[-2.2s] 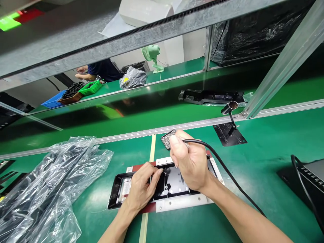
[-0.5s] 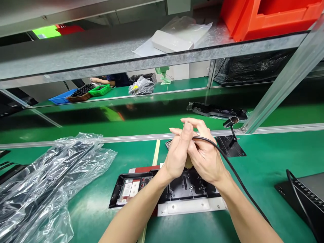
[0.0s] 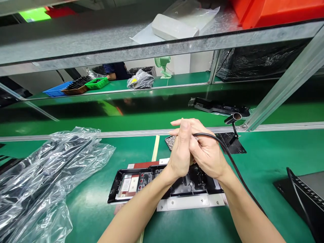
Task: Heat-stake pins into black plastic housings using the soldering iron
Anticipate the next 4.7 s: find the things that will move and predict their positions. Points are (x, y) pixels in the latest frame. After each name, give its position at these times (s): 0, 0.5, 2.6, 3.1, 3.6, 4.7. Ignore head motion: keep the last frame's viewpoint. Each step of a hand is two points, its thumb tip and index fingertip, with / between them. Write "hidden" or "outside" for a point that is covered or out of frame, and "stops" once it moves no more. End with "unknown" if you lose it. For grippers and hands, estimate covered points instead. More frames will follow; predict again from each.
corded soldering iron with yellow grip: (191, 155) (189, 155) (184, 154) (187, 154) (191, 156) (192, 153)
left hand: (183, 118)/(207, 138) (178, 122)/(203, 141) unknown
right hand: (185, 134)/(170, 136) (183, 135)/(173, 143) (172, 140)/(170, 140) unknown

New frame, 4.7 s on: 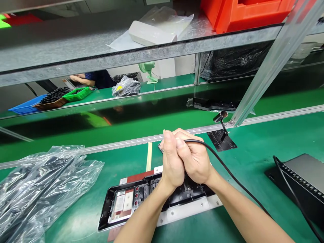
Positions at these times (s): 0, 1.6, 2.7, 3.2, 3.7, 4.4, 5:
right hand: (176, 141)/(162, 153) (174, 147)/(169, 153) (179, 143)/(163, 153) (178, 143)/(163, 153) (182, 142)/(163, 151) stops

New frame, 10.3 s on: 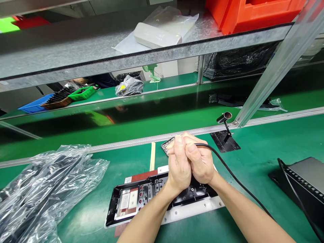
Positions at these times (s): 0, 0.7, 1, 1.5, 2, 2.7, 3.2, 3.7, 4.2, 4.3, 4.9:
left hand: (182, 137)/(188, 152) (180, 137)/(189, 154) (180, 137)/(189, 155) (180, 138)/(192, 154) (180, 138)/(190, 154) (181, 137)/(188, 156) (183, 138)/(193, 156) (181, 138)/(191, 156) (182, 138)/(195, 158) (182, 137)/(198, 157) (149, 164)/(157, 177)
right hand: (189, 146)/(169, 156) (188, 146)/(169, 158) (188, 147)/(169, 158) (191, 146)/(171, 158) (189, 146)/(169, 157) (190, 146)/(171, 158) (191, 147)/(181, 164) (191, 147)/(179, 163) (193, 142)/(170, 150) (193, 142)/(171, 151) (200, 142)/(184, 158)

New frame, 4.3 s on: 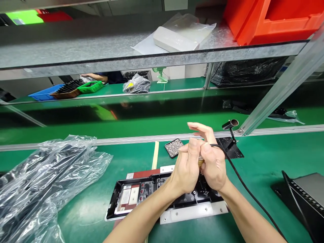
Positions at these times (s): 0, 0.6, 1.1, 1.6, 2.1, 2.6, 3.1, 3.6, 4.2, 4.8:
corded soldering iron with yellow grip: (201, 162) (197, 164) (191, 169) (189, 170) stops
left hand: (194, 139)/(205, 160) (156, 161)/(161, 175) (158, 183)/(150, 199) (162, 185)/(159, 196) (163, 184)/(159, 196) (164, 185)/(158, 196) stops
right hand: (203, 145)/(180, 151) (210, 145)/(194, 159) (211, 144)/(198, 165) (212, 145)/(196, 166) (215, 145)/(197, 166) (212, 147)/(195, 167) (215, 146)/(196, 167) (215, 146)/(195, 167) (214, 146)/(194, 167) (212, 147)/(195, 167)

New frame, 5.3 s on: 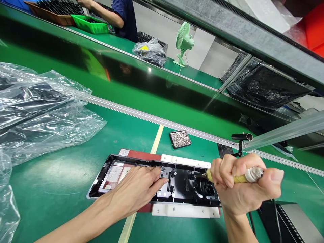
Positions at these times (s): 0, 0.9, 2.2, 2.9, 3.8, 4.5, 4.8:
right hand: (279, 165)/(239, 178) (281, 165)/(239, 177) (276, 163)/(237, 177) (277, 162)/(238, 176) (277, 159)/(239, 172) stops

